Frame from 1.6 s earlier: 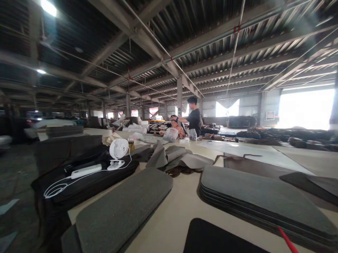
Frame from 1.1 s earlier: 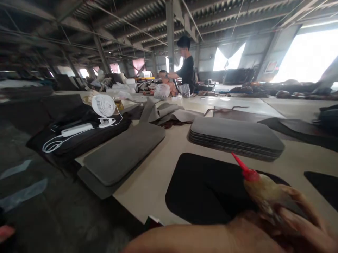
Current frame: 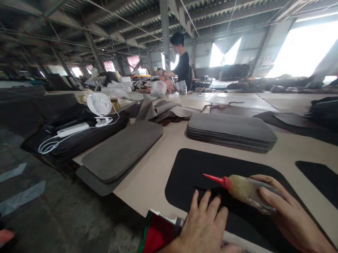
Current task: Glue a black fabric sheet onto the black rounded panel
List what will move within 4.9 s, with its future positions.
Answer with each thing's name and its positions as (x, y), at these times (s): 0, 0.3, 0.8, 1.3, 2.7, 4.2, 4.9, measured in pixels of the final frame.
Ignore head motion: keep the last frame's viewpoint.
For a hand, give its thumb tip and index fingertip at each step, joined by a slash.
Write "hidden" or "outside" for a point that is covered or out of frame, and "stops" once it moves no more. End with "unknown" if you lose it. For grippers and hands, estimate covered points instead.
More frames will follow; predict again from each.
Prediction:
glue bottle with red nozzle: (249, 191) (247, 193) (206, 191) (203, 190) (193, 168) hidden (325, 174)
left hand: (246, 252)/(229, 207) outside/(230, 202) outside/(232, 194) outside/(232, 193) (238, 238)/(227, 203) outside/(228, 203) (218, 202)/(206, 169)
right hand: (260, 189)/(252, 179) (256, 197)/(250, 181) (209, 195)/(207, 182) (204, 191)/(204, 183) (196, 168)/(194, 162) unknown

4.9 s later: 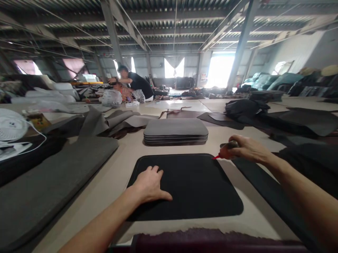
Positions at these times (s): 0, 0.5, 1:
glue bottle with red nozzle: (228, 150) (243, 171) (272, 212)
left hand: (172, 200)/(162, 172) (174, 199)/(163, 174) (171, 193)/(163, 174)

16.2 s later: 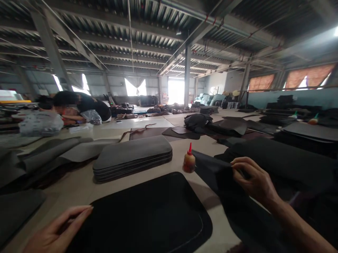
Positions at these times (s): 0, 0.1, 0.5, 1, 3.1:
long black fabric sheet: (235, 193) (235, 196) (235, 195) (237, 191) (155, 227)
right hand: (233, 167)/(232, 169) (232, 166)/(231, 167) (225, 163)/(225, 166) (237, 159)/(236, 160) unknown

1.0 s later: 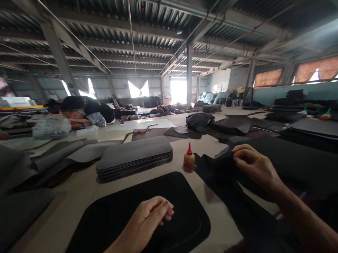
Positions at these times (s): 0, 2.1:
long black fabric sheet: (235, 191) (150, 226)
left hand: (170, 200)/(174, 213) (56, 232)/(56, 228)

